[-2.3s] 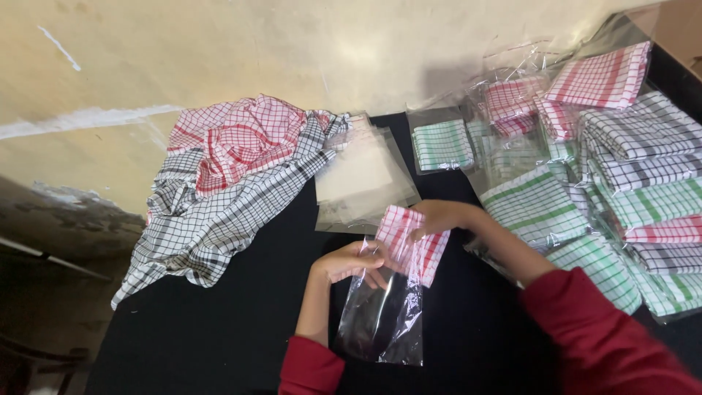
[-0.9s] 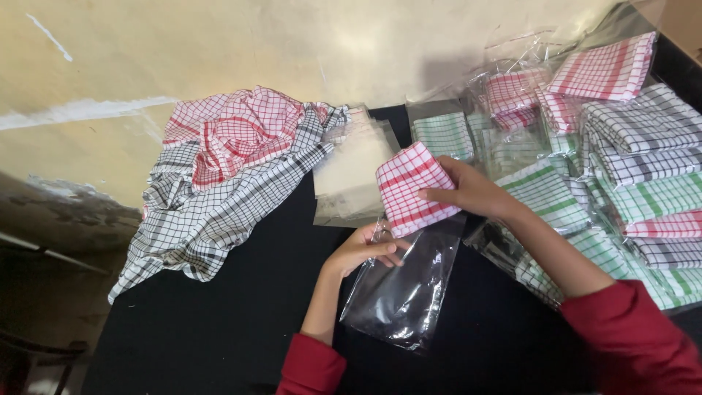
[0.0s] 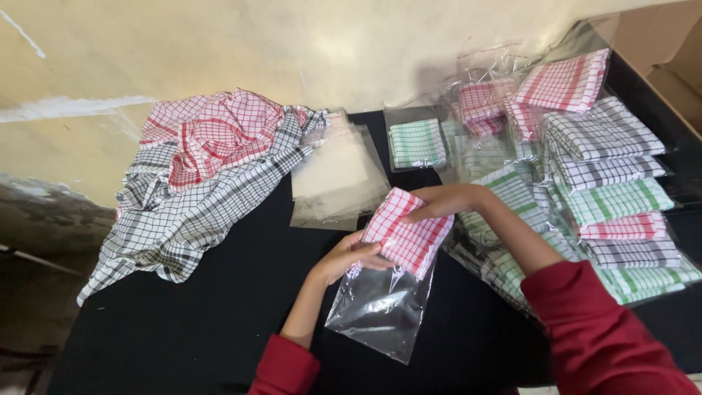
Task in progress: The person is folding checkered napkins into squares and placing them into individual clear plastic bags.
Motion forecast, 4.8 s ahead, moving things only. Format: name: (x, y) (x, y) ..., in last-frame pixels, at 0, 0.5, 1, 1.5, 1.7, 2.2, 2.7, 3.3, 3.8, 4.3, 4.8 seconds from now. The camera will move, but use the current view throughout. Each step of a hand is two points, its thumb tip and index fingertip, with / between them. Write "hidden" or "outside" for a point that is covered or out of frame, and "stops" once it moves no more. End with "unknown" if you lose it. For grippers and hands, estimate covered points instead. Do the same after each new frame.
folded red checkered napkin: (408, 232) (406, 246) (394, 258) (395, 271) (393, 275) (418, 256) (393, 282) (383, 277) (383, 277) (383, 277) (384, 263)
clear plastic bag: (384, 296) (390, 296) (394, 288) (393, 278) (392, 276) (417, 242) (395, 266) (391, 256) (391, 256) (391, 256) (385, 246)
left hand: (381, 247)/(388, 235) (385, 238)/(384, 228) (384, 238)/(385, 225) (380, 233)/(381, 221) (377, 234)/(380, 214) (358, 234)/(361, 199) (376, 244)/(369, 229) (382, 255)/(378, 226) (381, 260)/(377, 229) (368, 239)/(371, 224) (356, 239)/(351, 237)
right hand: (400, 231)/(392, 221) (395, 234)/(395, 219) (390, 234)/(390, 222) (389, 235)/(398, 238) (391, 253)/(388, 248) (417, 218)/(420, 209) (402, 205)/(402, 182) (384, 279)/(388, 239) (386, 290)/(387, 240) (387, 293)/(389, 240) (405, 272)/(417, 248)

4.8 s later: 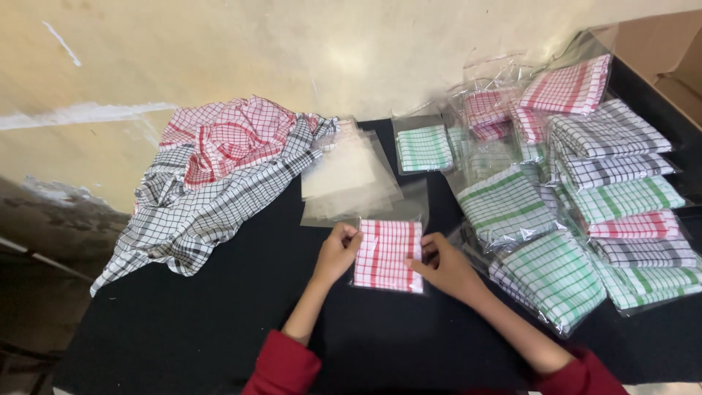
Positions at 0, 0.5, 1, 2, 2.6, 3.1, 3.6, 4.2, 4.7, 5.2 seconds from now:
folded red checkered napkin: (388, 255) (406, 143) (417, 137) stops
clear plastic bag: (391, 239) (403, 125) (418, 126) stops
black and white checkered napkin: (193, 221) (193, 221) (201, 215) (292, 219) (325, 207) (348, 234) (352, 281) (332, 231) (337, 212) (344, 225)
left hand: (361, 236)/(357, 234) (307, 210)/(299, 203) (220, 229)/(219, 230) (345, 246)/(322, 223) (364, 252)/(340, 235) (316, 337)/(300, 349) (271, 270)/(242, 277) (236, 191)/(230, 179) (269, 259)/(236, 233) (229, 290)/(220, 286)
right hand: (410, 266)/(422, 244) (424, 132)/(436, 120) (415, 164)/(413, 151) (394, 197)/(386, 193) (364, 245)/(348, 229) (430, 282)/(433, 278) (382, 203)/(388, 191) (420, 152)/(412, 144) (383, 267)/(382, 263) (421, 313)/(424, 313)

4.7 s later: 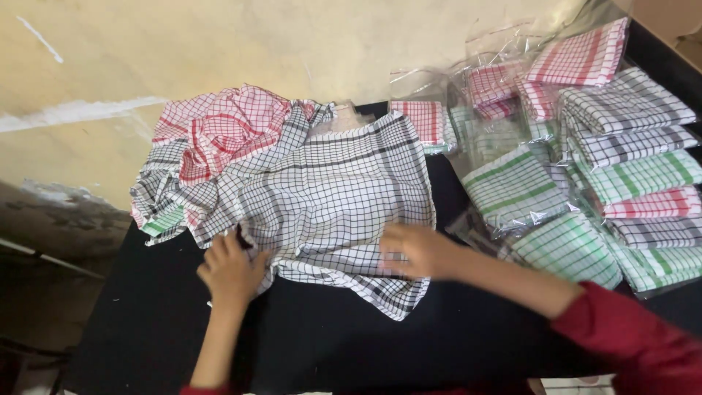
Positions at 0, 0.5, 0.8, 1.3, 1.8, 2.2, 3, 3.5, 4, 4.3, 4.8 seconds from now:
black and white checkered napkin: (335, 208) (342, 221) (350, 247) (354, 248) (358, 241) (357, 243) (357, 241) (358, 243) (349, 274) (355, 269) (357, 268)
left hand: (268, 257)/(232, 233) (228, 291)/(219, 287) (227, 338)/(216, 321) (281, 280)/(272, 289) (278, 261)/(270, 270) (258, 245)/(255, 251) (301, 288)/(298, 296) (244, 347)/(226, 366) (185, 272)/(212, 293) (250, 234)/(245, 250) (295, 232)/(285, 232)
right hand: (385, 263)/(383, 259) (425, 309)/(428, 309) (462, 315)/(466, 321) (325, 338)/(319, 321) (299, 323)/(296, 331) (293, 332)/(288, 323) (321, 310)/(317, 303) (329, 286)/(331, 290) (341, 255)/(333, 257) (380, 165)/(382, 154) (382, 170)/(385, 166)

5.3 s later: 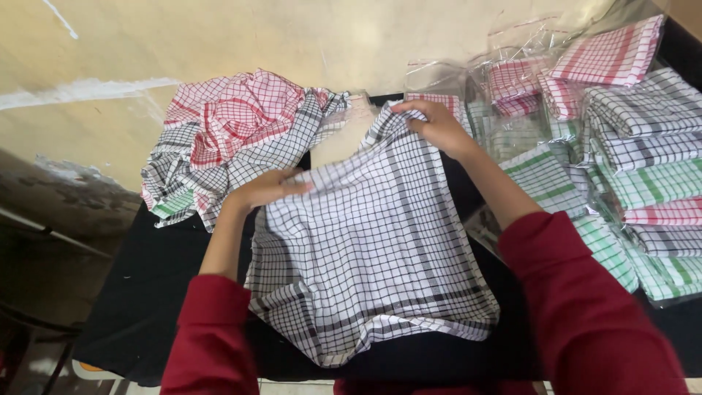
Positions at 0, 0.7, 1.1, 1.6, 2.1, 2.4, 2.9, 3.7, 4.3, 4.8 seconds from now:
black and white checkered napkin: (367, 241) (365, 223) (360, 225) (360, 222) (362, 221) (363, 223) (358, 225) (360, 235) stops
left hand: (316, 185)/(305, 176) (280, 173)/(264, 172) (238, 158)/(231, 147) (247, 133)/(230, 125) (307, 266)/(304, 246) (282, 298)/(286, 266) (222, 346)/(221, 351) (336, 308)/(312, 276) (364, 275)/(351, 238) (277, 268)/(269, 244)
right hand: (410, 123)/(393, 109) (440, 101)/(425, 89) (451, 106)/(437, 99) (448, 111)/(438, 100) (420, 278)/(423, 269) (466, 338)/(450, 325) (498, 345)/(476, 331) (398, 315)/(402, 271) (374, 265)/(379, 224) (435, 239)/(440, 210)

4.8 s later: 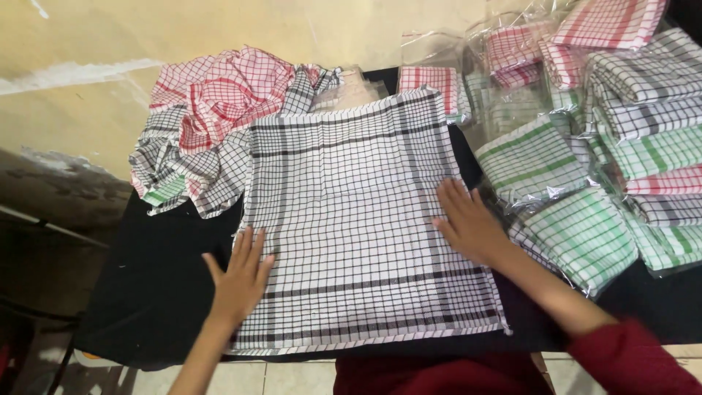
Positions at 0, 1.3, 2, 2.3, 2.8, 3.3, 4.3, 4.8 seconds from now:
black and white checkered napkin: (356, 217) (356, 217) (356, 217) (353, 215) (355, 212) (348, 225) (353, 268) (355, 270)
left hand: (273, 255)/(263, 231) (346, 164)/(337, 146) (281, 155)/(276, 149) (265, 148)/(260, 145) (245, 131)/(234, 128) (207, 238)/(194, 210) (237, 343)/(238, 332) (221, 362)/(234, 348)
right hand: (433, 221)/(438, 190) (360, 173)/(356, 145) (424, 132)/(418, 114) (434, 114)/(421, 104) (431, 91)/(436, 81) (501, 197)/(487, 191) (502, 321)/(490, 316) (509, 330)/(491, 322)

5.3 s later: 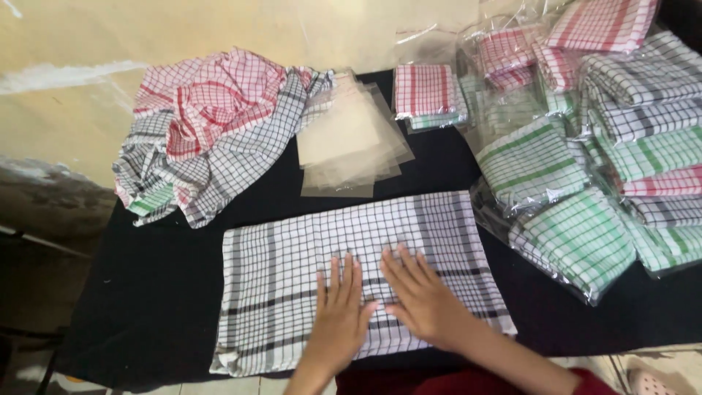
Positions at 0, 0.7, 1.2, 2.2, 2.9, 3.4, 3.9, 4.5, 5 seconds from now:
black and white checkered napkin: (360, 276) (360, 276) (360, 276) (358, 278) (347, 268) (351, 280) stops
left hand: (378, 298)/(358, 259) (328, 290)/(305, 244) (349, 249)/(334, 217) (239, 238)/(235, 233) (194, 273)/(195, 273) (216, 337)/(220, 326) (249, 293)/(252, 285) (345, 285)/(330, 243) (264, 290)/(242, 258)
right hand: (381, 307)/(379, 260) (407, 264)/(403, 219) (374, 247)/(374, 214) (453, 191)/(444, 186) (471, 218)/(464, 215) (494, 289)/(479, 283) (455, 270)/(438, 251) (397, 266)/(397, 227) (438, 257)/(442, 216)

